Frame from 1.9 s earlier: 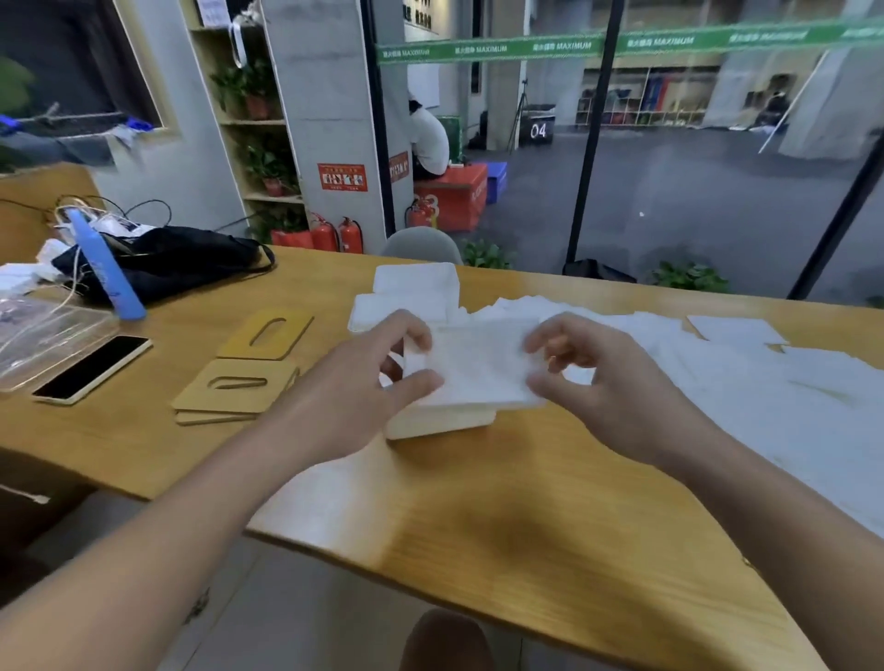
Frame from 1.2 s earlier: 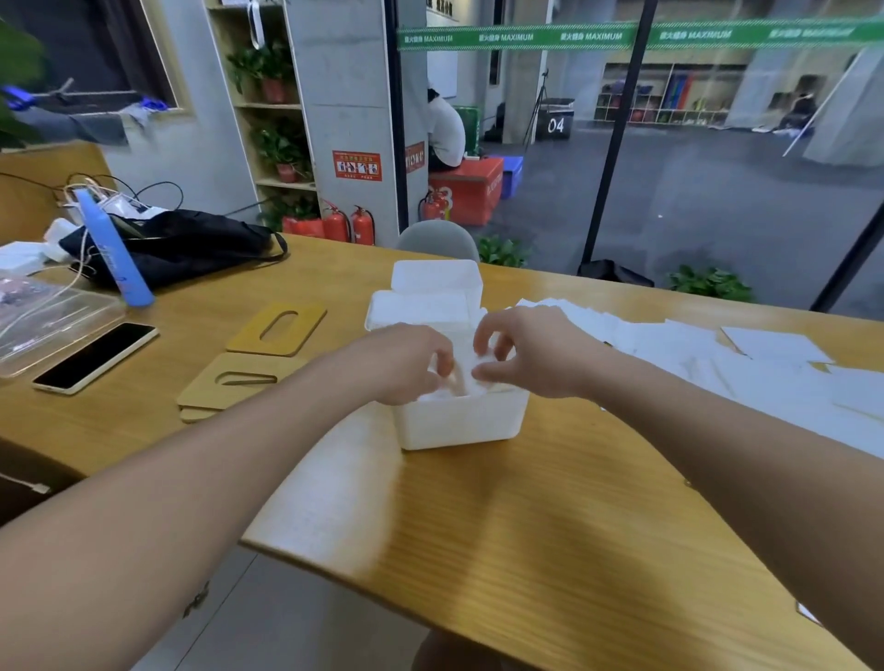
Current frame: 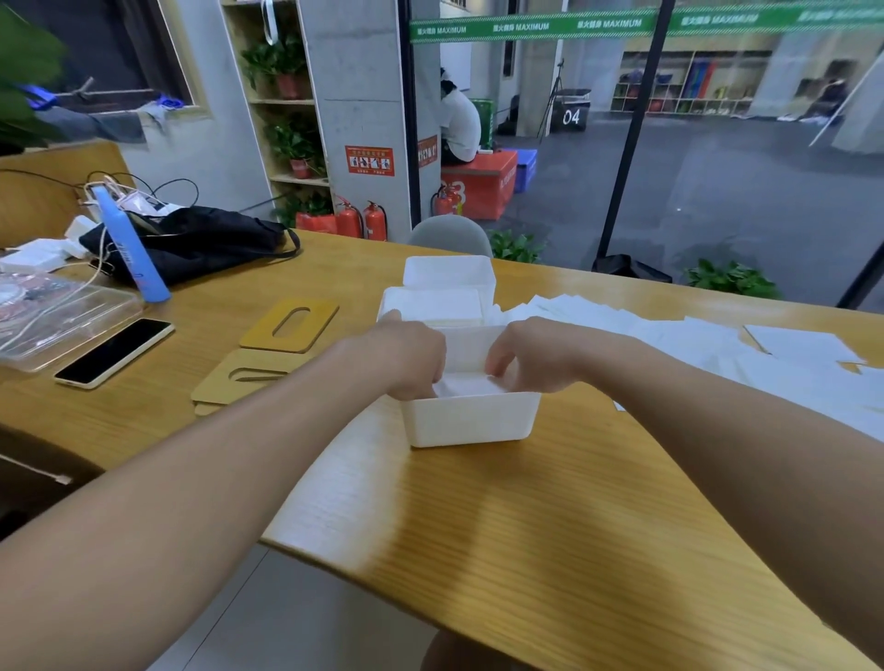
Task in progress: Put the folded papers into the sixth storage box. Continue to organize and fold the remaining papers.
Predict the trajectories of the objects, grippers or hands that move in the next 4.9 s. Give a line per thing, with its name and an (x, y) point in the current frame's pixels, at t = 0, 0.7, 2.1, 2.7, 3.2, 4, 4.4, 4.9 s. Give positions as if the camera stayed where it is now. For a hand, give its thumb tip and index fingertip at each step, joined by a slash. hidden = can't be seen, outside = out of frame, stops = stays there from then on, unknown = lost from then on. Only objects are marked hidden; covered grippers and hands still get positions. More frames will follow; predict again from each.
white paper napkin: hidden hidden (826, 437) (825, 433) (783, 453) (739, 453) stops
white paper napkin: hidden hidden hidden hidden (682, 368) (659, 367) (665, 372) (674, 411)
left hand: (429, 378)/(416, 382) (663, 434)/(664, 430) (724, 445)/(731, 450) (708, 420)/(710, 395) (681, 432)/(677, 429) (647, 436)/(632, 437) (638, 386)/(634, 388) (654, 394)/(652, 369)
right hand: (506, 377)/(494, 380) (682, 454)/(681, 429) (779, 446)/(776, 455) (735, 453)/(726, 444) (712, 446)/(712, 433) (679, 409)/(659, 401) (687, 408)/(672, 391) (703, 412)/(696, 374)

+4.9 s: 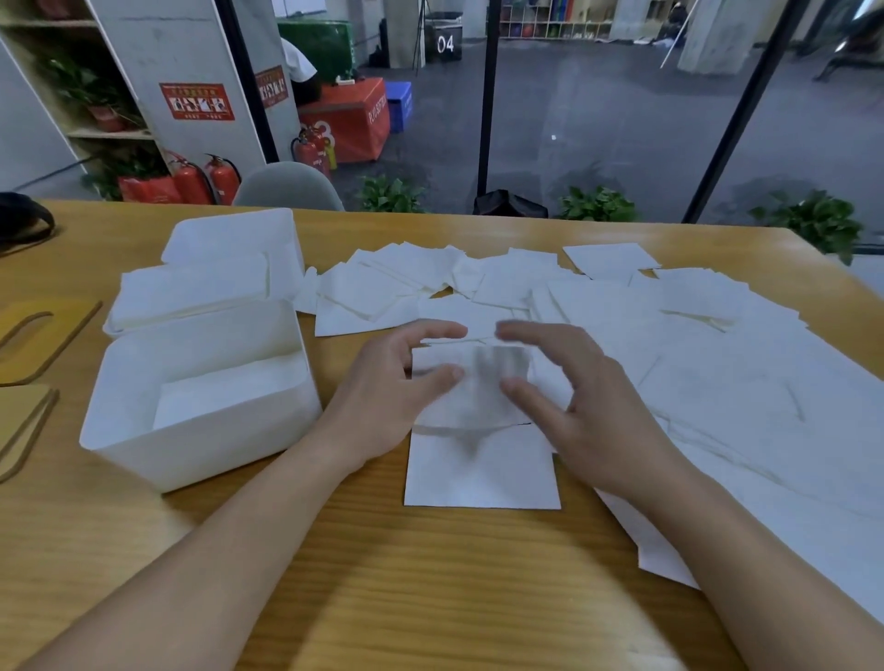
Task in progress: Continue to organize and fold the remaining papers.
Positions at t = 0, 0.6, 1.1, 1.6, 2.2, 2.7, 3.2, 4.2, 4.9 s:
white paper napkin: (472, 387) (489, 449) (482, 465) (463, 471) (463, 471) (463, 471) hidden hidden hidden
white paper napkin: hidden (467, 321) (467, 321) (466, 317) (516, 379) (492, 405) (464, 464) (464, 477) (464, 477)
white paper napkin: hidden hidden hidden hidden hidden hidden (455, 348) (463, 353) (485, 417)
left hand: (465, 363)/(465, 331) (455, 407)/(449, 411) (454, 424)/(436, 408) (436, 352)/(450, 354) (456, 404)/(478, 403) (461, 352)/(455, 335) (427, 418)/(440, 412) (449, 377)/(459, 381) (464, 372)/(476, 355)
right hand: (510, 378)/(503, 332) (527, 411)/(530, 410) (520, 435)/(531, 430) (499, 435)/(505, 437) (561, 325)/(534, 350) (515, 384)/(511, 358) (506, 420)/(510, 419) (503, 377)/(512, 339) (516, 386)/(502, 354)

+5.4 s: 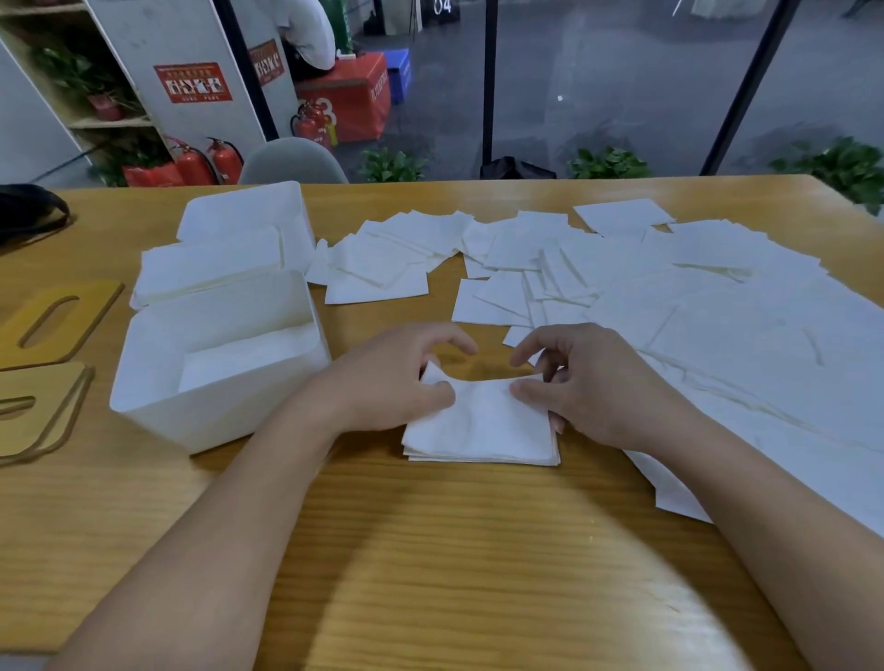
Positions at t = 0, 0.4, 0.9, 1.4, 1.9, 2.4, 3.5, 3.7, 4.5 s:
white paper napkin: (377, 286) (377, 286) (386, 296) (522, 342) (510, 344) (486, 407) (482, 419) stops
white paper napkin: hidden hidden hidden hidden hidden (375, 307) (379, 298) (435, 304) (498, 344)
left hand: (449, 385)/(480, 351) (458, 329)/(452, 306) (450, 325)/(438, 334) (534, 391)/(551, 368) (493, 323)/(491, 293) (478, 373)/(471, 356) (434, 322)/(422, 304) (463, 333)/(460, 308) (462, 301)/(459, 268)
right hand: (514, 383)/(517, 370) (510, 386)/(513, 374) (512, 373)/(516, 372) (549, 305)/(548, 295) (549, 328)/(533, 312) (523, 369)/(520, 354) (503, 385)/(508, 375) (513, 342)/(514, 326) (539, 333)/(519, 314)

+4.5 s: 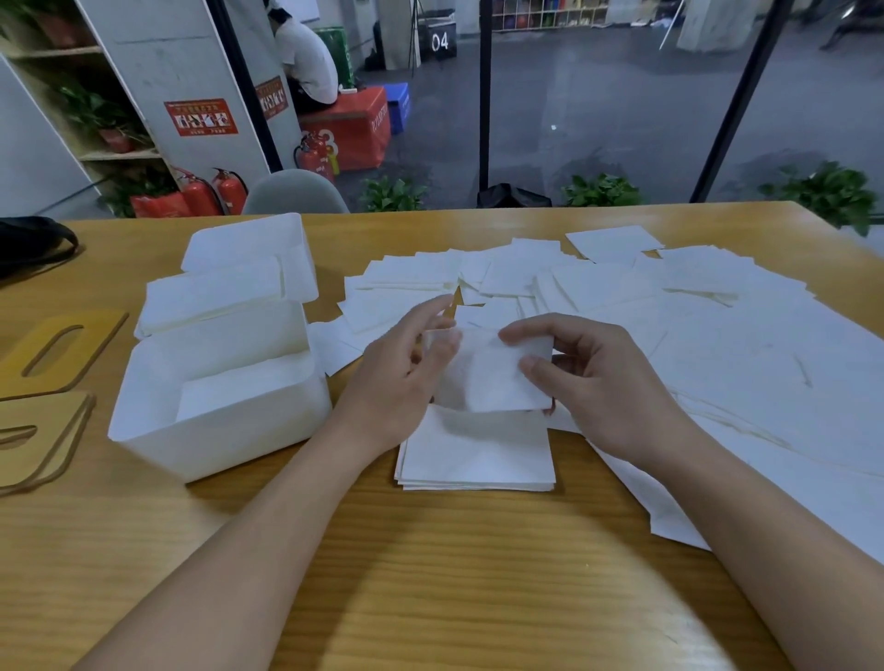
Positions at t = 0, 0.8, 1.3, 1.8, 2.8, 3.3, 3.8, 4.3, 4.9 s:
white paper napkin: (490, 371) (481, 441) (477, 444) (477, 444) (477, 444) hidden hidden hidden hidden
white paper napkin: (333, 347) (333, 347) (324, 339) (445, 348) (494, 374) (479, 434) (477, 441) stops
white paper napkin: hidden hidden hidden hidden hidden (402, 331) (413, 344) (459, 351) (488, 363)
left hand: (456, 329)/(453, 296) (450, 401)/(463, 382) (408, 356)/(412, 382) (444, 371)/(457, 365) (484, 359)/(476, 306) (458, 418)/(473, 377) (429, 370)/(422, 363) (451, 365)/(463, 368) (467, 337)/(465, 308)
right hand: (531, 359)/(510, 342) (515, 415)/(507, 393) (501, 410)/(503, 394) (510, 379)/(509, 364) (530, 357)/(518, 325) (510, 406)/(509, 398) (500, 421)/(503, 405) (507, 362)/(508, 338) (528, 365)/(517, 313)

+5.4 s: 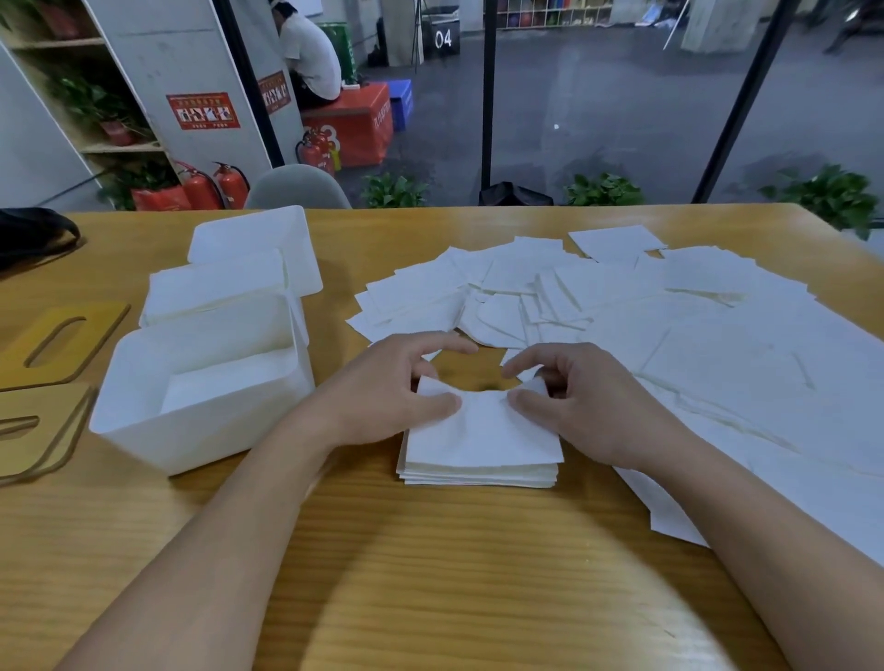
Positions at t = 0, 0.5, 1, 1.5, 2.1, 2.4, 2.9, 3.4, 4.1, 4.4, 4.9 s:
white paper napkin: hidden (486, 323) (491, 318) (468, 358) (484, 358) (491, 363) (488, 431) stops
white paper napkin: hidden hidden hidden hidden hidden hidden hidden (425, 324) (442, 340) (453, 366) (463, 362)
left hand: (458, 398)/(476, 347) (466, 379)/(468, 349) (480, 327)/(481, 322) (421, 355)/(439, 318) (464, 329)/(464, 325) (454, 339)/(461, 346) (449, 401)/(455, 377) (422, 343)/(428, 343) (440, 352)/(443, 364) (444, 354)/(451, 364) (460, 345)/(445, 357)
right hand: (516, 395)/(508, 382) (513, 408)/(509, 401) (511, 394)/(510, 389) (513, 384)/(512, 362) (519, 363)/(519, 330) (538, 332)/(529, 341) (521, 411)/(514, 377) (510, 394)/(518, 388) (513, 382)/(516, 370) (511, 388)/(513, 373) (507, 394)/(507, 378)

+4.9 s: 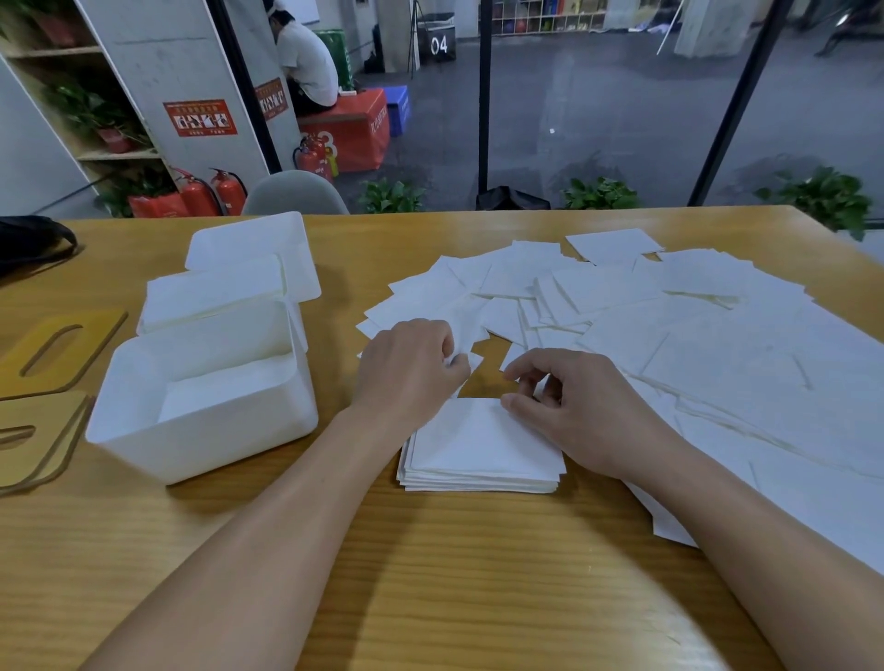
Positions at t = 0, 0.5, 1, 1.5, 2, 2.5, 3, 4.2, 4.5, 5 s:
white paper napkin: (463, 367) (508, 359) (499, 379) (488, 433) (486, 441) (486, 441) (486, 441) hidden hidden hidden
white paper napkin: hidden hidden hidden (461, 358) (457, 361) (498, 369) (487, 370) (485, 436) stops
white paper napkin: hidden hidden hidden hidden hidden hidden hidden (405, 322) (456, 331) (505, 373)
left hand: (459, 350)/(445, 361) (486, 367)/(485, 374) (474, 334)/(474, 307) (471, 383)/(468, 383) (444, 372)/(442, 388) (485, 362)/(493, 368) (449, 327)/(454, 321) (406, 342)/(398, 367) (441, 352)/(452, 354) (471, 369)/(490, 312)
right hand: (507, 398)/(507, 382) (536, 323)/(553, 299) (526, 360)/(517, 327) (519, 412)/(513, 398) (508, 401)/(512, 387) (510, 365)/(499, 365) (527, 356)/(527, 353) (508, 410)/(505, 385) (515, 349)/(521, 334) (532, 371)/(531, 346)

